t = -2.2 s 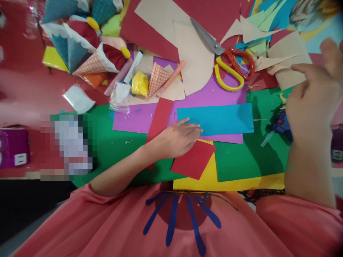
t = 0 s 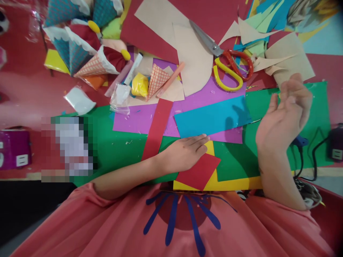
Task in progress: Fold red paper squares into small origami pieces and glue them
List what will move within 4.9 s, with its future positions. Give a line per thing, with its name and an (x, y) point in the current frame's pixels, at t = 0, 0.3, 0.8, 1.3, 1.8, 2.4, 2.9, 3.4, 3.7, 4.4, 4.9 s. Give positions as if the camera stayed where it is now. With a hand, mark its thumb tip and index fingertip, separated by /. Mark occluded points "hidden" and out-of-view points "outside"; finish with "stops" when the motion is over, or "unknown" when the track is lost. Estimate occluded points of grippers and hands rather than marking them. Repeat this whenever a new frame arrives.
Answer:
blue paper strip: (212, 118) (198, 118) (198, 119) (197, 118) (197, 118) (197, 118) (197, 118) (197, 118) (197, 118) (197, 118) (197, 114)
creased red paper: (199, 171) (200, 167) (198, 167) (198, 167) (198, 167) (198, 167) (198, 167) (198, 167) (198, 167) (198, 167) (199, 158)
left hand: (200, 150)/(205, 148) (200, 146)/(200, 145) (200, 144)/(206, 139) (199, 144)/(203, 141) (200, 144)/(206, 139) (199, 145)/(206, 139) (199, 144)/(205, 140) (199, 144)/(204, 141) (199, 144)/(201, 143) (199, 143)/(203, 139) (196, 138)/(199, 137)
right hand: (277, 102)/(277, 90) (220, 127)/(225, 122) (224, 120)/(224, 123) (230, 120)/(230, 115) (222, 125)/(221, 125) (220, 126)/(216, 125) (218, 126)/(219, 125) (229, 126)/(225, 127) (267, 110)/(259, 110) (231, 124)/(226, 123) (239, 125)/(240, 130)

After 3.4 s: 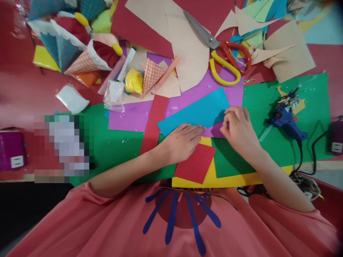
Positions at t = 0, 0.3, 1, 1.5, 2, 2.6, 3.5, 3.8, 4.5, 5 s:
blue paper strip: (194, 115) (194, 115) (194, 114) (194, 110) (194, 107) (194, 107) (208, 113) (207, 117) (171, 138) (171, 138)
narrow red paper strip: (153, 126) (153, 126) (153, 126) (153, 126) (153, 126) (144, 142) (189, 106) (194, 107) (178, 102) (145, 122)
creased red paper: (196, 163) (196, 163) (196, 163) (196, 155) (196, 138) (209, 147) (209, 151) (209, 151) (208, 152) (201, 123)
left hand: (197, 141)/(202, 138) (197, 141)/(199, 140) (197, 140)/(201, 136) (194, 134)/(197, 133) (183, 116)/(183, 120) (153, 124)/(146, 122) (187, 117)/(195, 109) (189, 127)/(199, 115) (177, 123)/(182, 107) (182, 120)/(179, 113)
right hand: (227, 122)/(223, 123) (265, 104)/(258, 104) (229, 119)/(224, 119) (237, 120)/(238, 125) (209, 122)/(207, 122) (204, 126)/(202, 130) (203, 132)/(197, 131) (202, 136)/(196, 137) (206, 131)/(205, 136) (216, 109)/(216, 107)

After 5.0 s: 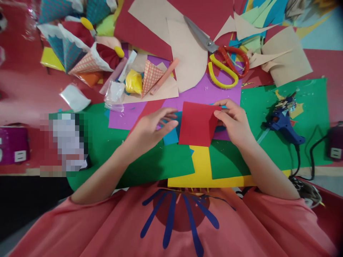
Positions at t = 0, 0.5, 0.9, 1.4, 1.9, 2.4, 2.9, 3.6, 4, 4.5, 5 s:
creased red paper: (198, 124) (192, 123) (194, 127) (194, 129) (198, 137) (198, 138) (196, 128) (194, 109) (188, 115) (188, 120) (181, 109)
scissors with red and yellow handles: (217, 52) (217, 52) (217, 52) (217, 52) (217, 52) (217, 52) (217, 52) (217, 52) (217, 51) (230, 38) (273, 129)
left hand: (178, 121)/(177, 114) (187, 111)/(184, 112) (185, 118)/(190, 105) (185, 120)/(188, 101) (185, 139)/(200, 112) (193, 138)/(203, 128) unknown
right hand: (213, 111)/(213, 109) (209, 102)/(206, 109) (213, 104)/(212, 109) (211, 105)/(213, 111) (220, 96)/(222, 105) (212, 86)/(212, 92) (207, 80)/(199, 95) (205, 99)/(197, 103) (227, 73)/(224, 57) (228, 47)/(236, 33) (259, 138)/(258, 116)

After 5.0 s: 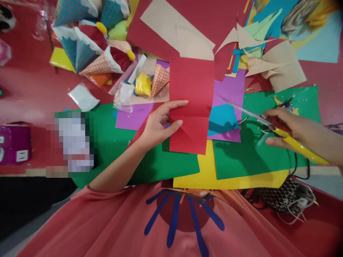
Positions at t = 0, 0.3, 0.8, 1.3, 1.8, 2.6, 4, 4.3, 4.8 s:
creased red paper: (190, 111) (193, 114) (197, 118) (197, 118) (197, 118) (198, 118) (197, 119) (198, 121) (198, 122)
scissors with red and yellow handles: (274, 131) (262, 135) (248, 137) (247, 137) (247, 136) (247, 137) (248, 139) stops
left hand: (183, 121)/(185, 103) (184, 124)/(187, 106) (186, 129)/(195, 113) (186, 129)/(195, 113) stops
right hand: (262, 139)/(259, 119) (253, 147)/(250, 129) (241, 150)/(236, 129) (240, 150)/(234, 128) (240, 149)/(235, 128) (239, 149)/(233, 128) (242, 152)/(236, 132) (239, 153)/(234, 134) (240, 153)/(234, 135)

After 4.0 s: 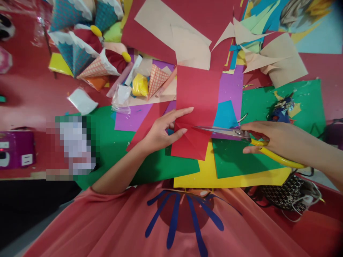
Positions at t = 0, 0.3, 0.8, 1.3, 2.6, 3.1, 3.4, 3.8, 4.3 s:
creased red paper: (195, 118) (196, 120) (196, 121) (196, 124) (199, 125) (198, 125) (198, 126) (199, 126) (197, 128)
scissors with red and yellow handles: (247, 136) (245, 138) (245, 138) (244, 139) (239, 139) (239, 139) (237, 139) (234, 139) (232, 139)
left hand: (185, 129)/(194, 110) (185, 130)/(194, 110) (186, 131)/(195, 111) (186, 132)/(196, 112) (187, 134)/(200, 114) stops
right hand: (242, 150)/(235, 130) (239, 152)/(234, 132) (239, 152)/(234, 133) (238, 154)/(234, 133) (233, 153)/(229, 135) (233, 154)/(229, 135) (232, 155)/(228, 137) (228, 153)/(227, 139) (226, 154)/(224, 138)

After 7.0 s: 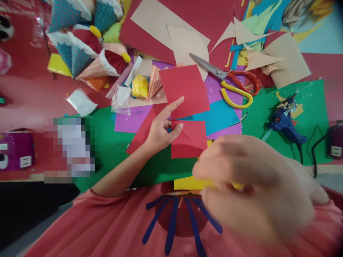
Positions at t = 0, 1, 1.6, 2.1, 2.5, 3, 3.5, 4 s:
creased red paper: (189, 139) (211, 115) (198, 126) (202, 125) (197, 117) (197, 104) (201, 116) (194, 102)
plain red paper offcut: (185, 91) (196, 78) stops
left hand: (182, 125)/(184, 96) (187, 93)/(187, 88) (188, 104)/(180, 112) (185, 103)/(183, 105) (186, 104)/(179, 113) (177, 104)/(182, 108) (187, 121)/(197, 120) (185, 115)/(189, 110)

